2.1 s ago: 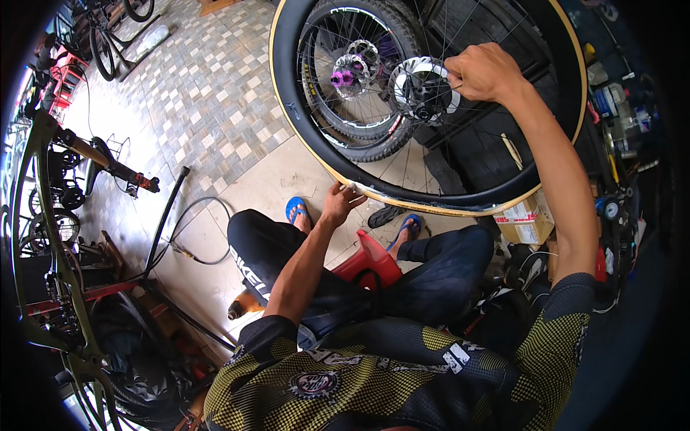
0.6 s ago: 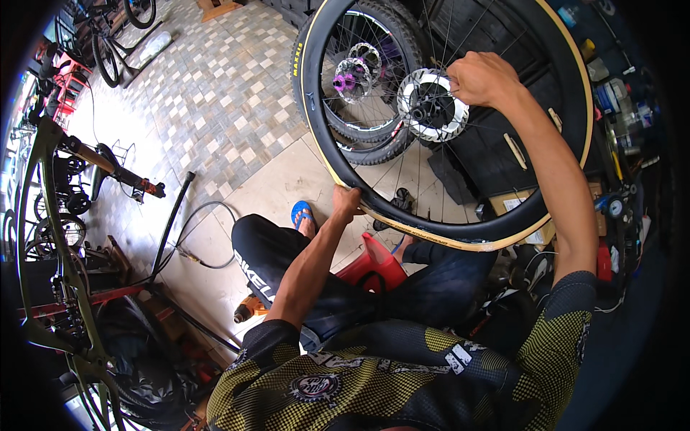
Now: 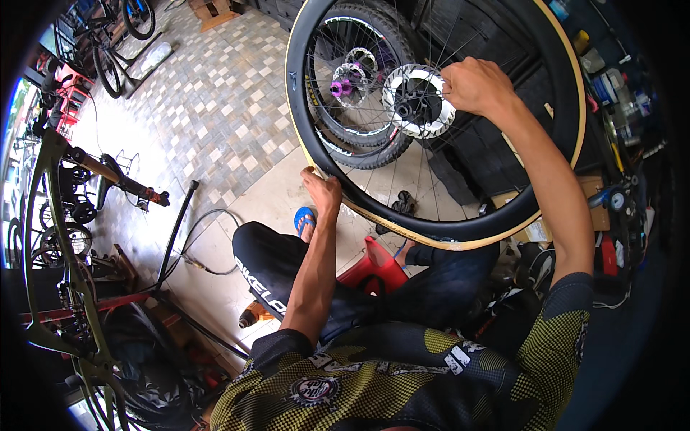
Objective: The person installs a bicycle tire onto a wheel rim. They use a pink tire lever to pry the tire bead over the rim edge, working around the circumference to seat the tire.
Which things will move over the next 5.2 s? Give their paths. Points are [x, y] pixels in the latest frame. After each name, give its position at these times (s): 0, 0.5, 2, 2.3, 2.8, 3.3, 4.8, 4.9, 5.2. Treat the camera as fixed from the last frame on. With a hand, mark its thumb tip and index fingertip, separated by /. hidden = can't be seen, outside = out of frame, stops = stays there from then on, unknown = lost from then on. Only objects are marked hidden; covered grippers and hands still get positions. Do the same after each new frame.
black bicycle wheel with tan-wall tire: [429, 103] [430, 112] [408, 156] [383, 160] [319, 155] [302, 147] [387, 167] [387, 164] [385, 149]
left hand: [330, 178]/[310, 167] [307, 158]/[295, 152] [264, 125]/[259, 120] [220, 114]/[219, 117] [158, 167]/[174, 174] [148, 117]/[147, 151] [209, 67]/[201, 95] [202, 71]/[196, 98] [217, 110]/[227, 126]
right hand: [454, 88]/[455, 86] [460, 102]/[462, 99] [438, 134]/[451, 150] [408, 130]/[424, 148] [341, 144]/[346, 157] [314, 170]/[307, 163] [372, 200]/[375, 182] [372, 197]/[375, 179] [374, 180]/[382, 162]

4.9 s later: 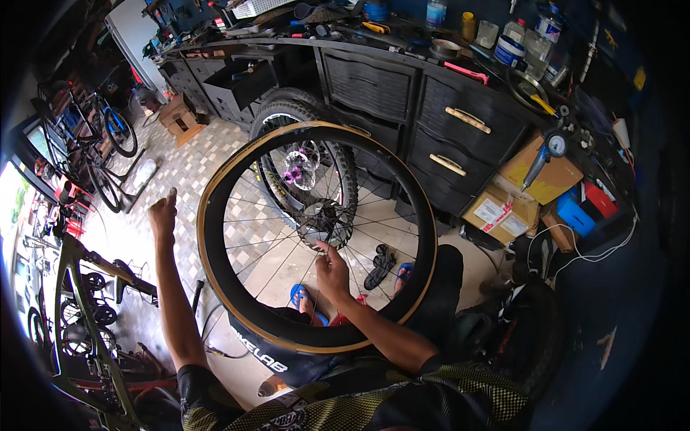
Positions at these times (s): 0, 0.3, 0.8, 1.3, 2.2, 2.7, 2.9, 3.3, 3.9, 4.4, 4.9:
left hand: [171, 193]/[173, 213] [186, 220]/[197, 230] [213, 222]/[214, 229] [228, 205]/[227, 217] [248, 176]/[235, 174] [292, 142]/[277, 144] [289, 141]/[277, 144] [290, 134]/[283, 142] [297, 131]/[291, 136] [294, 140]/[285, 142] [228, 235]/[226, 244]
right hand: [317, 258]/[317, 243] [314, 244]/[318, 228] [321, 251]/[320, 239] [324, 262]/[326, 251] [309, 134]/[304, 126] [306, 133]/[305, 128] [306, 134]/[306, 128] [305, 134]/[306, 129] [305, 133]/[307, 132] [307, 137]/[307, 132] [293, 138]/[283, 132]

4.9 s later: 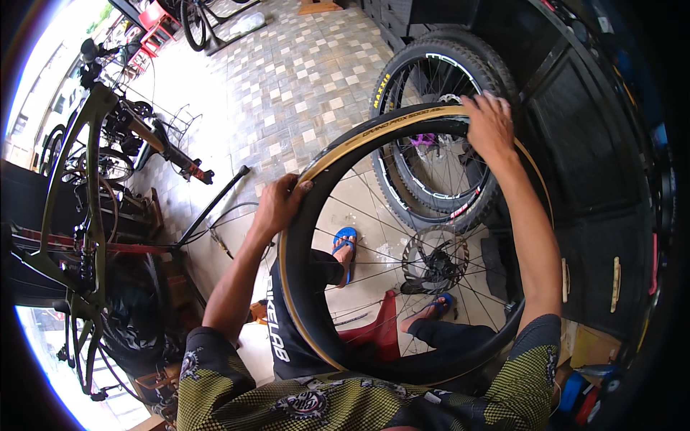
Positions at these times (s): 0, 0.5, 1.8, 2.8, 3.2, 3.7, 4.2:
left hand: [308, 183]/[298, 186] [314, 171]/[304, 181] [314, 168]/[310, 194] [345, 138]/[331, 154] [346, 138]/[339, 156] [351, 131]/[339, 138] [470, 129]/[448, 109]
right hand: [465, 115]/[457, 97] [332, 159]/[330, 146] [298, 143]/[343, 144] [338, 120]/[368, 129] [337, 113]/[370, 128] [475, 130]/[481, 112] [485, 130]/[492, 121]

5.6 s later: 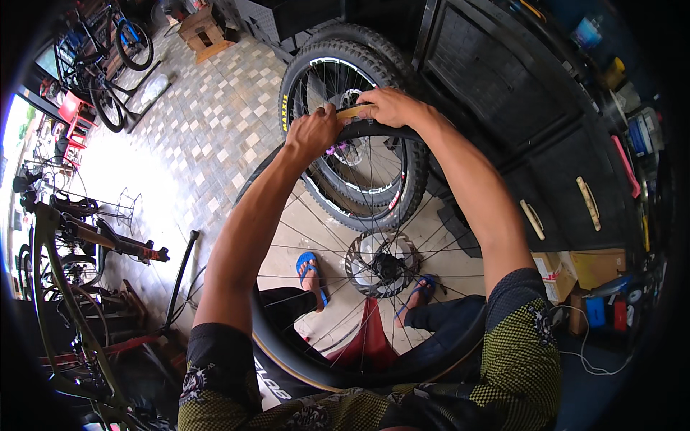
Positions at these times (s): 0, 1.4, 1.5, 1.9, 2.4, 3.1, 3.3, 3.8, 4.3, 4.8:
pink tire lever: [626, 165] [626, 165] [626, 165] [626, 165] [626, 165] [626, 165] [626, 165] [615, 145] [632, 131] [616, 196]
left hand: [343, 119]/[328, 116] [322, 132]/[307, 128] [320, 131]/[305, 129] [322, 128]/[309, 128] [327, 127]/[310, 129] [236, 227]/[240, 234] [236, 231]/[238, 247] [229, 248]/[237, 248] [236, 254]/[245, 259] [240, 255]/[250, 255]
right hand: [361, 114]/[361, 104] [352, 114]/[353, 108] [346, 118]/[347, 108] [338, 122]/[346, 115] [336, 120]/[347, 112] [488, 138]/[504, 102] [611, 172]/[625, 149] [617, 154]/[620, 142] [639, 138]/[641, 127] [609, 209]/[607, 197]

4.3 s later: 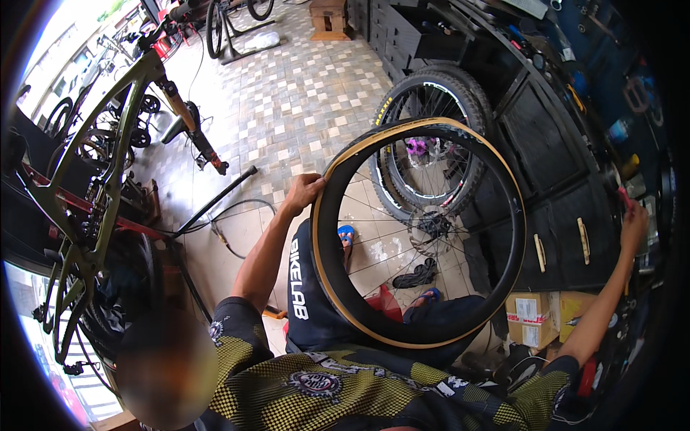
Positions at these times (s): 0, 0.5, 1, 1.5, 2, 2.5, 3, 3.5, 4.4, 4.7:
black bicycle wheel with tan-wall tire: [425, 232] [423, 232] [424, 234] [426, 229] [418, 224] [427, 217] [458, 244] [475, 269] [486, 274] [493, 266]
pink tire lever: [626, 200] [604, 237] [495, 274] [430, 274] [430, 241] [460, 196] [555, 196] [464, 369] [430, 384] [491, 379]
left hand: [323, 179]/[325, 188] [324, 182]/[329, 188] [309, 225]/[309, 226] [307, 223]/[307, 222] [291, 194]/[298, 199] [295, 198]/[316, 191] [344, 212]/[370, 200] [361, 235]/[387, 208] [384, 272]/[399, 232] [356, 253]/[375, 217]
right hand: [632, 208]/[635, 200] [597, 246]/[598, 241] [490, 263]/[489, 271] [420, 273]/[431, 271] [413, 246]/[428, 244] [431, 182]/[438, 194] [527, 193]/[536, 181] [490, 343]/[499, 333] [458, 357]/[472, 347] [505, 355]/[515, 350]

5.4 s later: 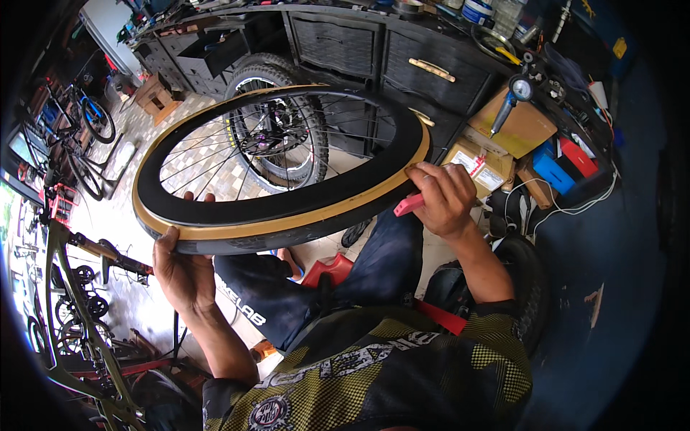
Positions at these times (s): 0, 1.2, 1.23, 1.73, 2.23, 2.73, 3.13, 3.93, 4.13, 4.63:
black bicycle wheel with tan-wall tire: [278, 144] [245, 186] [244, 187] [249, 177] [259, 185] [253, 184] [256, 185] [248, 187] [246, 189] [239, 191]
pink tire lever: [411, 204] [370, 249] [360, 254] [274, 277] [271, 273] [278, 276] [241, 167] [190, 167] [185, 169] [174, 169]
left hand: [168, 230]/[172, 197] [197, 266]/[190, 233] [197, 269]/[190, 235] [214, 280]/[201, 255] [216, 283]/[207, 262] [167, 169]/[169, 183] [176, 153]/[181, 168] [175, 177]/[184, 190] stops
right hand: [411, 184]/[415, 170] [361, 267]/[363, 242] [349, 273]/[352, 247] [268, 290]/[269, 272] [266, 285]/[276, 275] [275, 285]/[280, 274] [230, 177]/[231, 168] [185, 176]/[189, 160] [183, 177]/[185, 162] [172, 175]/[173, 159]

